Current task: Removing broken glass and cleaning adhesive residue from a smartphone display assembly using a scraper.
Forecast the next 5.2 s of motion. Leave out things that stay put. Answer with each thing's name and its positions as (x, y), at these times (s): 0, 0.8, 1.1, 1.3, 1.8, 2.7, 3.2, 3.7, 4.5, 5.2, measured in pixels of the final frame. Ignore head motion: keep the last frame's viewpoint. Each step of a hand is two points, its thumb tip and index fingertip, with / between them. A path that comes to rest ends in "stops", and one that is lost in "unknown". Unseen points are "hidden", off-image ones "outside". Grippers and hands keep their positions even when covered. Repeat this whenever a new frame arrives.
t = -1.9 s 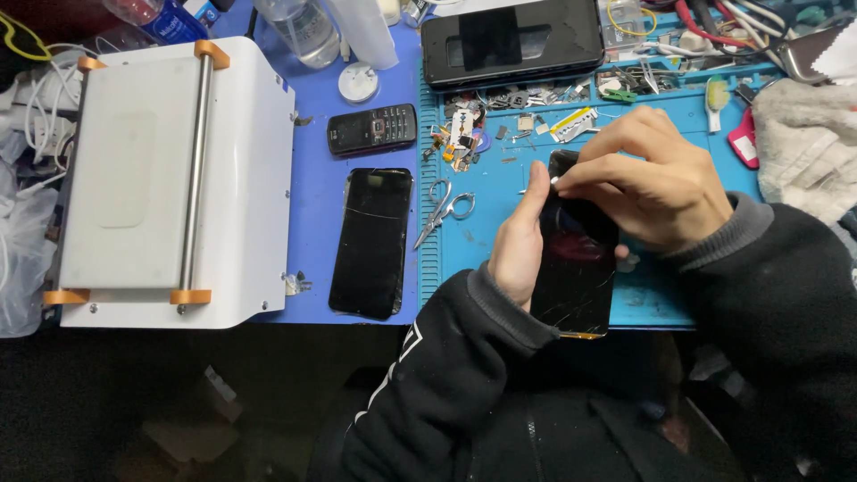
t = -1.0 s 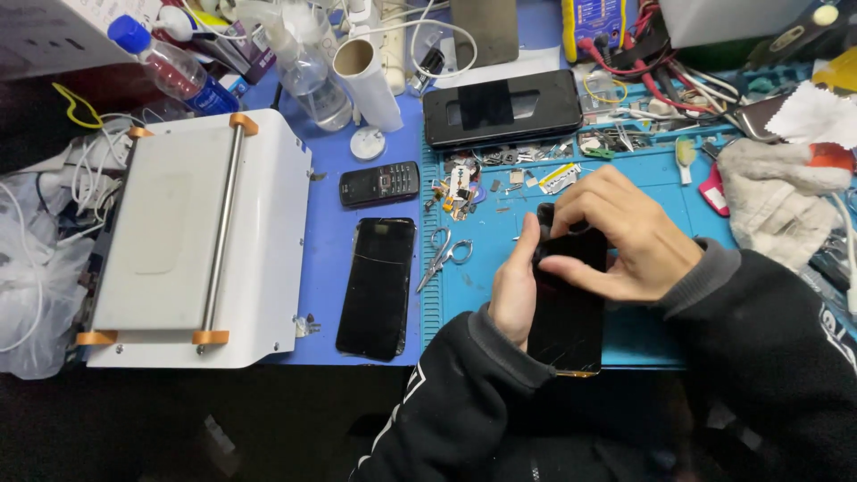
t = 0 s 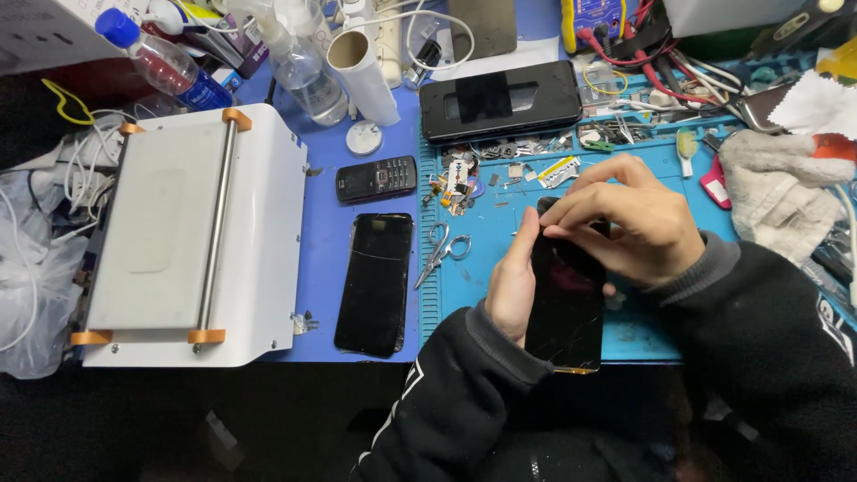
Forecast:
cracked black smartphone display assembly: (568, 287) (567, 285) (569, 286) (564, 282) (560, 279) (558, 286) (552, 278) (554, 280) (557, 281) (547, 275)
left hand: (527, 208)/(595, 220) (523, 209)/(592, 218) (527, 211)/(594, 221) (519, 206)/(576, 182) (511, 207)/(562, 177) (501, 208)/(547, 171) (484, 203)/(543, 165) (491, 205)/(550, 170) (508, 210)/(560, 190) (497, 205)/(556, 179)
right hand: (558, 236)/(558, 222) (564, 228)/(571, 198) (560, 236)/(558, 216) (556, 232)/(548, 213) (541, 230)/(544, 214) (539, 241)/(544, 227) (555, 228)/(550, 206) (547, 237)/(542, 209) (541, 232)/(559, 219) (569, 233)/(564, 209)

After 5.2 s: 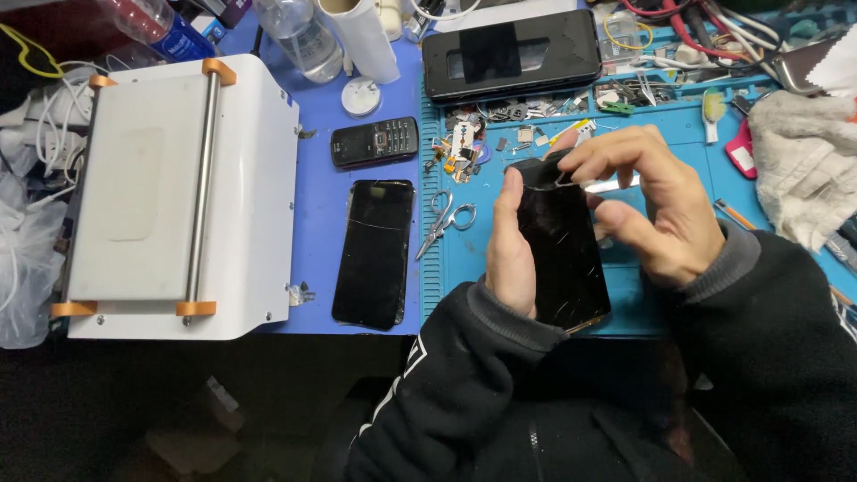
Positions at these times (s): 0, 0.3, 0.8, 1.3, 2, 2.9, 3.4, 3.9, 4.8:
cracked black smartphone display assembly: (560, 246) (565, 249) (569, 253) (568, 254) (577, 250) (566, 250) stops
left hand: (508, 169)/(574, 140) (520, 171)/(584, 142) (526, 174)/(586, 150) (528, 176)/(590, 152) (538, 185)/(598, 151) (501, 178)/(586, 152) (511, 179)/(588, 148) (517, 173)/(599, 157) (512, 177)/(586, 153)
right hand: (587, 201)/(584, 174) (574, 203)/(585, 181) (588, 204)/(586, 201) (587, 217)/(599, 184) (594, 203)/(587, 178) (582, 208)/(579, 197) (584, 210)/(594, 207) (579, 213)/(595, 199) (583, 205)/(584, 190)

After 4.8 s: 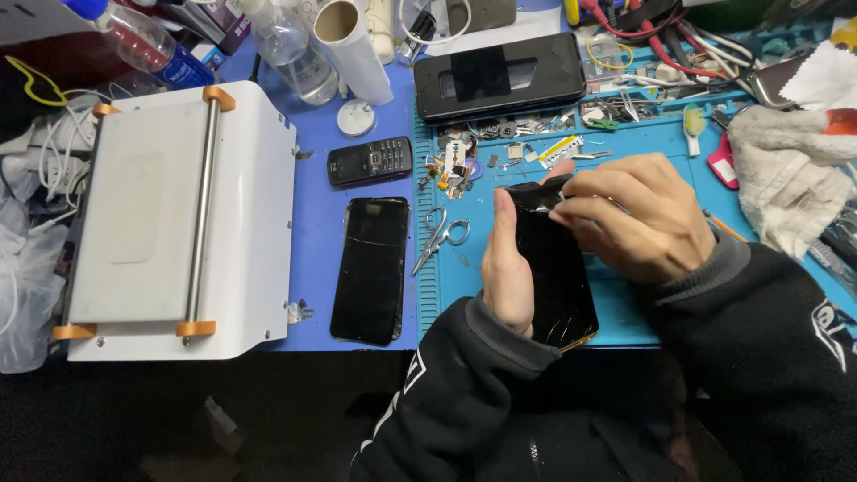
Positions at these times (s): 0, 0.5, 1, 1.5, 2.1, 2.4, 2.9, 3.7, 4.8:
left hand: (497, 193)/(567, 169) (492, 192)/(563, 167) (506, 193)/(578, 173) (497, 195)/(565, 196) (502, 193)/(571, 186) (507, 192)/(580, 185) (499, 189)/(570, 170) (503, 189)/(573, 161) (507, 189)/(570, 162)
right hand: (566, 219)/(565, 205) (566, 220)/(577, 221) (568, 209)/(570, 190) (568, 208)/(568, 199) (551, 236)/(579, 205) (572, 203)/(594, 194) (563, 214)/(566, 215) (580, 202)/(566, 185) (571, 205)/(573, 197)

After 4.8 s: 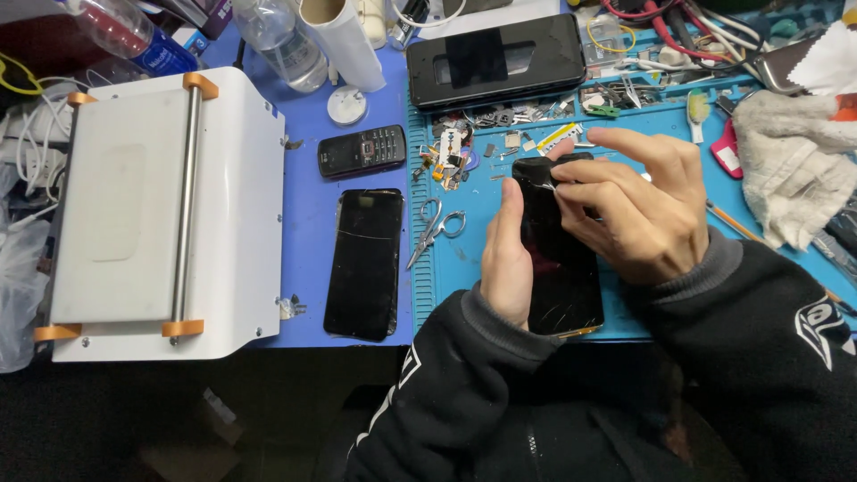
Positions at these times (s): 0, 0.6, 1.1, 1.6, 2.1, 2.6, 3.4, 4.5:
left hand: (502, 178)/(568, 148) (496, 183)/(555, 153) (503, 184)/(554, 173) (498, 180)/(556, 151) (517, 183)/(578, 194) (520, 183)/(580, 175) (517, 180)/(581, 161) (522, 178)/(584, 184)
right hand: (569, 195)/(572, 186) (559, 200)/(559, 192) (566, 198)/(567, 186) (564, 195)/(569, 187) (556, 200)/(588, 185) (568, 198)/(573, 196) (571, 196)/(567, 183) (589, 193)/(564, 169)

